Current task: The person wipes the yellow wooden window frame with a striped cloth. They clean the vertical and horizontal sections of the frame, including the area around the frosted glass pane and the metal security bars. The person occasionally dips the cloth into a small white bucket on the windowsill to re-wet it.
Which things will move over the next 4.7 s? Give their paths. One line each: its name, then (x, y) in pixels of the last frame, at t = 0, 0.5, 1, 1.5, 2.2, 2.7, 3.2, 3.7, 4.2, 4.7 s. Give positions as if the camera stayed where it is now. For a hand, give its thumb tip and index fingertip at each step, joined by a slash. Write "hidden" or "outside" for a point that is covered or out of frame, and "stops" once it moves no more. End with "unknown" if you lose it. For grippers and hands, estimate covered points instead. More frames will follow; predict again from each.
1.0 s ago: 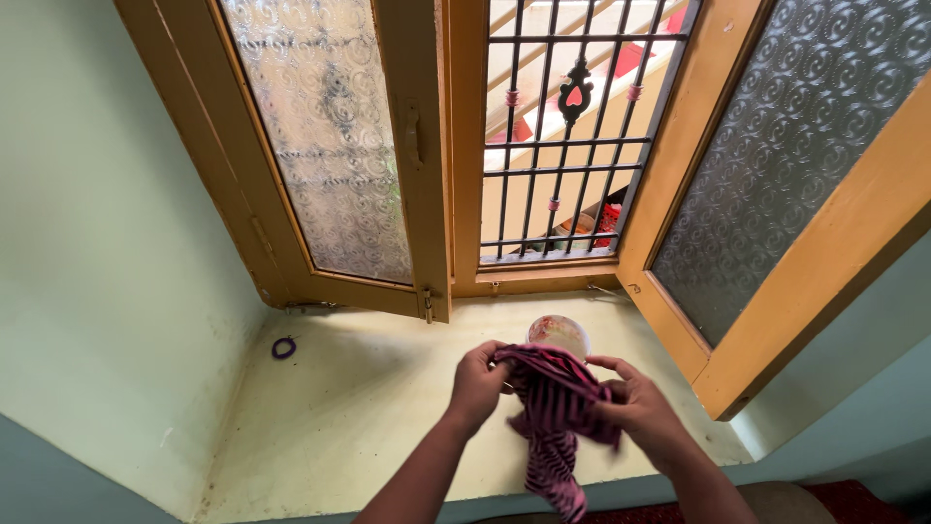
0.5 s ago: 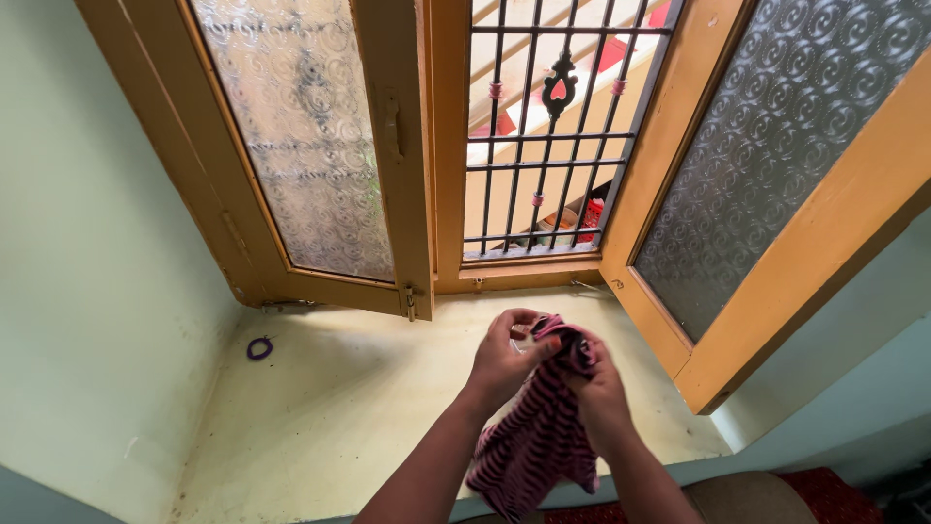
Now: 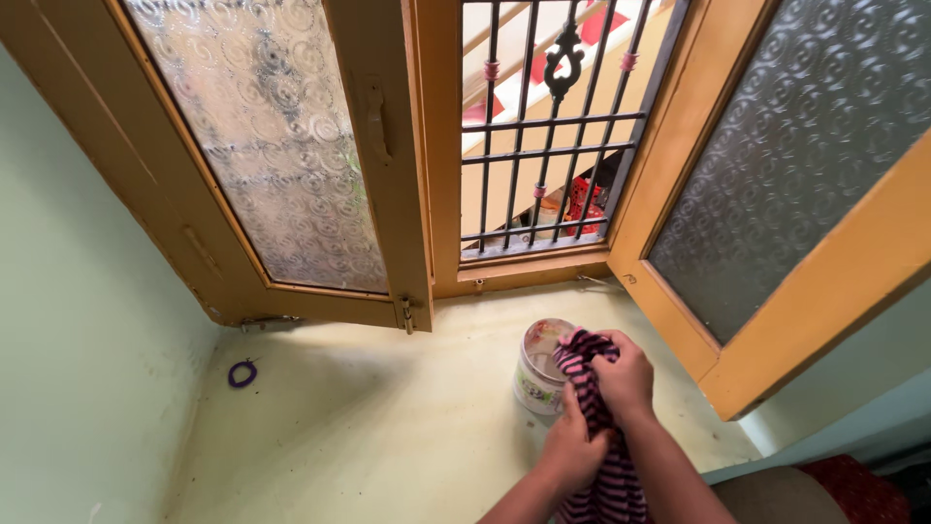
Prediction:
pink and black striped cloth: (608, 444) (593, 414) (592, 401) (570, 410) (567, 418) (565, 430) (572, 407) (571, 424) (569, 425) (562, 424)
left hand: (600, 428)/(570, 384) (593, 424)/(572, 371) (560, 398)/(565, 374) (560, 351)/(562, 337) (539, 353)/(545, 338) (540, 357)/(545, 340) (560, 337)/(557, 330) (561, 350)/(561, 342) (553, 355)/(548, 335) (548, 350)/(546, 336)
right hand: (592, 358)/(592, 335) (574, 349)/(564, 336) (586, 337)/(578, 327) (565, 333)/(563, 321) (564, 349)/(553, 340) (551, 320)/(556, 347) (567, 333)/(587, 314) (569, 339)/(560, 322) (563, 312)/(567, 347) (557, 321)/(551, 341)

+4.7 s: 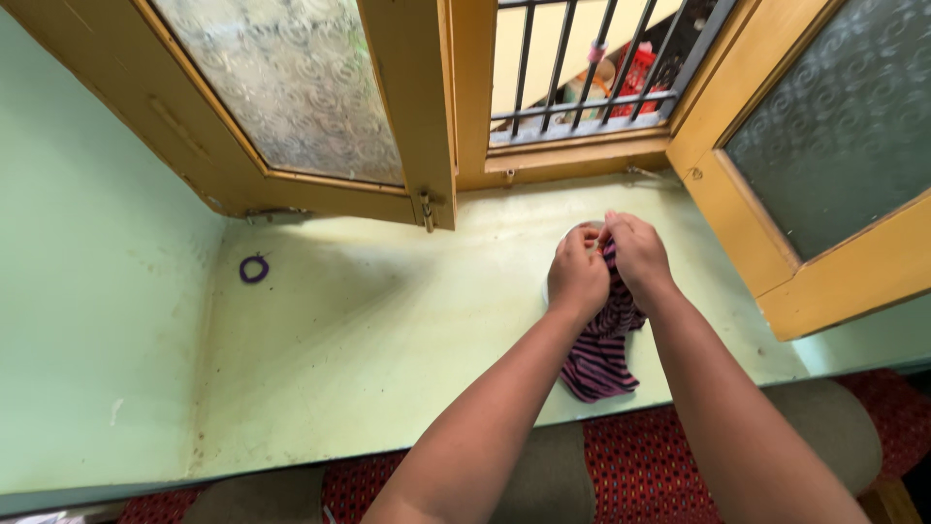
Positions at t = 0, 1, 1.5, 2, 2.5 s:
pink and black striped cloth: (605, 332) (612, 455) (529, 421) (535, 484) (596, 475)
left hand: (597, 250)/(595, 235) (622, 346)/(612, 323) (414, 372)/(416, 350) (539, 344)/(532, 333) (506, 438)/(522, 390)
right hand: (612, 218)/(602, 241) (678, 388)/(677, 306) (690, 371)/(682, 353) (533, 418)/(529, 362) (613, 404)/(596, 381)

